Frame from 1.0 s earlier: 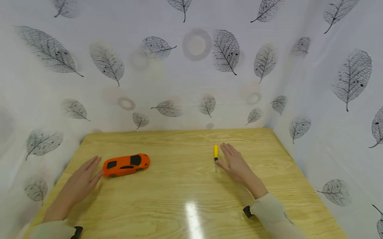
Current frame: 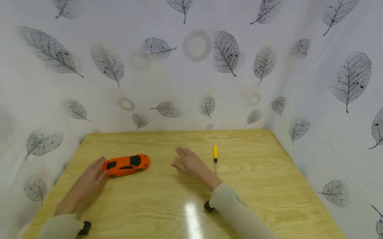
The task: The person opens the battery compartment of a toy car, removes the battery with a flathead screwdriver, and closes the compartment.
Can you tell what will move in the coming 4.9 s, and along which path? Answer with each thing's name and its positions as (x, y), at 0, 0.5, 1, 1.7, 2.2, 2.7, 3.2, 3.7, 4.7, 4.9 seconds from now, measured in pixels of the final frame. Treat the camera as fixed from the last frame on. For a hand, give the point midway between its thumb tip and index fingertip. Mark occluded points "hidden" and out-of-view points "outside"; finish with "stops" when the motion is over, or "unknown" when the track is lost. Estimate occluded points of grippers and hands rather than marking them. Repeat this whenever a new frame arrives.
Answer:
orange toy car: (126, 165) (130, 164) (140, 162) (150, 161) (158, 160) (166, 159) (172, 158) (179, 157) (188, 156) (188, 156)
left hand: (107, 165) (112, 165) (124, 163) (135, 161) (143, 160) (151, 159) (157, 158) (163, 157) (173, 156) (173, 156)

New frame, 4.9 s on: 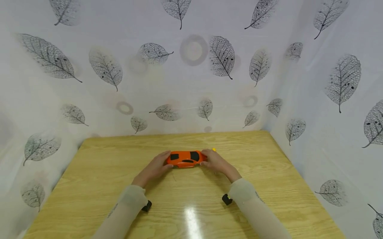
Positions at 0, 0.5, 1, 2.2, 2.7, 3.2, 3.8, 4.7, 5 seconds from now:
orange toy car: (186, 159) (186, 160) (186, 162) (187, 171) (186, 175) (186, 177) (187, 181) stops
left hand: (171, 159) (171, 159) (172, 161) (170, 171) (171, 175) (170, 178) (170, 182) (171, 186) (171, 186)
right hand: (200, 158) (199, 159) (201, 162) (202, 172) (202, 176) (202, 178) (204, 181) (205, 184) (205, 184)

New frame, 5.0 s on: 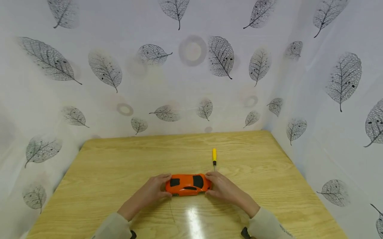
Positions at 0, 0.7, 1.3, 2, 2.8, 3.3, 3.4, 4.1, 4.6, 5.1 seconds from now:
orange toy car: (188, 185) (188, 182) (187, 177) (188, 173) (188, 167) stops
left hand: (171, 187) (172, 183) (172, 176) (174, 170) (172, 164) (171, 163) (170, 163) (168, 162) (168, 162) (170, 157)
right hand: (206, 185) (204, 182) (204, 178) (205, 174) (205, 167) (204, 164) (204, 164) stops

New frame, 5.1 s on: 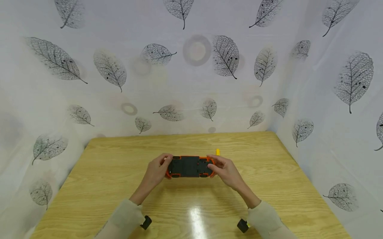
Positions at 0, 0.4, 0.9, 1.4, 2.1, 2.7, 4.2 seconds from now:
left hand: (173, 157) (173, 158) (174, 157) (177, 165) (176, 167) stops
right hand: (207, 161) (207, 162) (207, 163) (207, 166) (207, 166) (207, 167) (201, 169)

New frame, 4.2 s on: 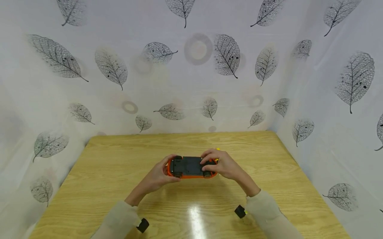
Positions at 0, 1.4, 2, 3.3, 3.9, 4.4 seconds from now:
black battery cover: (192, 166) (193, 165) (194, 164) (205, 157) (224, 151) (240, 148)
right hand: (201, 168) (201, 161) (197, 163) (209, 157) (228, 152) (246, 149)

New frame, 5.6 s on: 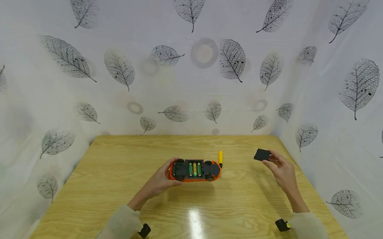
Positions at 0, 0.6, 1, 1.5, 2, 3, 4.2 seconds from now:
black battery cover: (262, 155) (256, 155) (252, 154) (249, 154) (248, 155) stops
right hand: (267, 156) (260, 156) (256, 154) (251, 153) (250, 154) (249, 158) (248, 154)

